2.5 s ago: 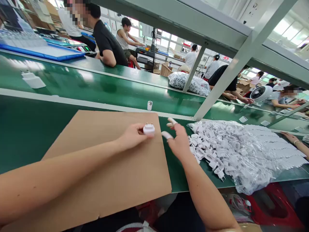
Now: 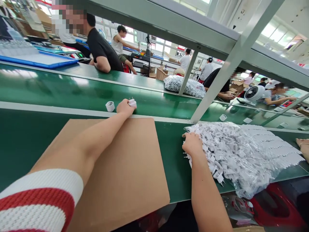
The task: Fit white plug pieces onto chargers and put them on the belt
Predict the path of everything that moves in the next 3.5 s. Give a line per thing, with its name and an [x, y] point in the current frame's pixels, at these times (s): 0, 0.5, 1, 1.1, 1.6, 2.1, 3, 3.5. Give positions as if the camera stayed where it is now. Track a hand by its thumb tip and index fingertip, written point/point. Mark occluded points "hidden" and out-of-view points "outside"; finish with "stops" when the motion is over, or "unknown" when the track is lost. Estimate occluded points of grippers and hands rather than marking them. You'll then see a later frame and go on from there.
white charger body: [132, 104] [126, 108] stops
white charger body: [110, 106] [106, 105] [135, 140] [134, 141] [137, 148] [138, 149] [136, 150] [141, 124]
white two-pin plug piece: [132, 101] [125, 104] stops
white two-pin plug piece: hidden [169, 140] [149, 145] [148, 146] [149, 144] [148, 142] [143, 147] [141, 119]
left hand: [138, 108]/[133, 104] [118, 101]/[108, 105] [142, 140]/[139, 134] [142, 142]/[139, 137] [147, 154]/[147, 147] [148, 156]/[148, 150] [148, 155]/[146, 152] [144, 126]/[142, 122]
right hand: [186, 144]/[183, 137] [167, 141]/[163, 135] [156, 148]/[151, 138] [152, 152]/[147, 144] [149, 146]/[149, 141] [150, 145]/[152, 137] [152, 151]/[146, 147] [149, 147]/[150, 136]

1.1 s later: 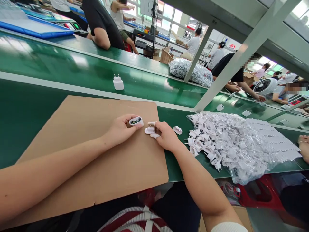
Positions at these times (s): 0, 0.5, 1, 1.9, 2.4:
white charger body: [136, 121] [142, 130] [143, 132] [140, 132] [143, 107]
white two-pin plug piece: [150, 130] [151, 127] [150, 124] [145, 130] [143, 102]
left hand: [144, 125]/[141, 120] [148, 137]/[148, 131] [149, 139]/[150, 134] [149, 138]/[147, 136] [146, 111]/[144, 106]
right hand: [154, 136]/[149, 128] [151, 129]/[151, 124] [152, 128]/[154, 120] [153, 135]/[148, 130] [151, 131]/[152, 121]

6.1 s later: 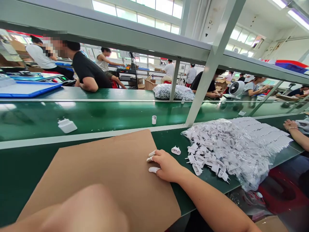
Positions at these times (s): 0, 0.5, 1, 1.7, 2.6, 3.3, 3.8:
white charger body: [154, 120] [154, 120] [143, 119] [146, 162] [138, 165] [132, 165] [140, 166]
white two-pin plug piece: [176, 151] [174, 151] [166, 146] [154, 154] [132, 161] [134, 163] [141, 162]

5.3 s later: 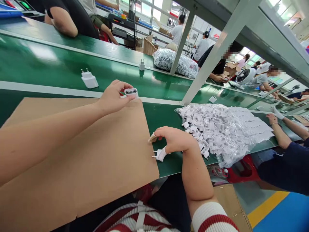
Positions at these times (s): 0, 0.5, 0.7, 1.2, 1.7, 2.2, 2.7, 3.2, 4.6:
white charger body: [131, 93] [134, 126] [135, 126] [136, 128] [136, 129] [131, 129] [127, 129] [129, 128] [88, 55]
white two-pin plug piece: [160, 155] [143, 161] [133, 160] [125, 123] [122, 119] [100, 125] [94, 123] [125, 123] [82, 44]
left hand: [136, 96]/[133, 90] [139, 132]/[137, 124] [138, 131]/[136, 125] [138, 134]/[139, 127] [138, 135]/[139, 128] [138, 134]/[135, 132] [137, 134]/[135, 132] [138, 133]/[137, 131] [135, 82]/[126, 71]
right hand: [168, 151]/[152, 144] [165, 151]/[156, 144] [168, 152]/[156, 152] [142, 125]/[145, 120] [139, 121]/[143, 116] [141, 128]/[134, 127] [142, 130]/[136, 128] [138, 131]/[136, 130] [136, 130]/[139, 121]

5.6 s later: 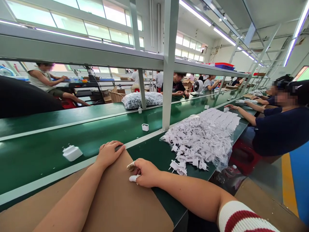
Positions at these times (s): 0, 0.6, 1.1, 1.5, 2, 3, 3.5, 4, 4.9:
white charger body: [145, 128] [145, 128] [145, 128] [132, 134] [146, 176] [83, 220] [89, 206] [76, 212] [93, 182]
white two-pin plug piece: hidden hidden hidden hidden hidden [96, 203] [88, 203] [84, 205] [98, 172]
left hand: [124, 145]/[124, 146] [124, 145]/[124, 146] [123, 141]/[118, 135] [131, 133]/[126, 130] [130, 161]/[125, 155] [130, 187]/[129, 185] [129, 186]/[131, 183] [129, 186]/[130, 185] [122, 168]/[120, 166]
right hand: [130, 182]/[128, 172] [131, 181]/[128, 171] [130, 180]/[128, 172] [129, 182]/[129, 176] [135, 181]/[133, 181] [123, 180]/[120, 174] [129, 178]/[123, 178] [128, 177]/[123, 177] [124, 177]/[127, 167]

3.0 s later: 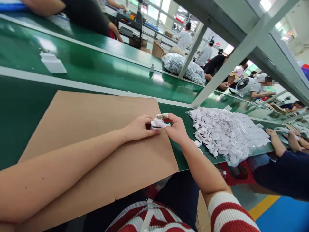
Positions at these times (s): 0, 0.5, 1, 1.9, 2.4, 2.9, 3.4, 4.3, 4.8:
white charger body: [155, 125] [154, 120] [151, 118] [152, 108] [124, 77] [137, 75] stops
white two-pin plug piece: [159, 122] [155, 118] [153, 117] [151, 104] [124, 73] [136, 70] stops
left hand: [160, 131]/[157, 130] [159, 130]/[158, 130] [159, 130]/[157, 130] [154, 115]/[152, 113] [130, 81]/[125, 78] [158, 107]/[159, 112] [161, 124]/[161, 121] [155, 119]/[156, 118] [157, 120]/[155, 122]
right hand: [157, 123]/[155, 118] [160, 124]/[157, 122] [160, 124]/[157, 121] [157, 122]/[160, 116] [155, 128]/[151, 122] [155, 129]/[153, 113] [162, 135]/[146, 118] [166, 120]/[160, 110] [164, 119]/[160, 113]

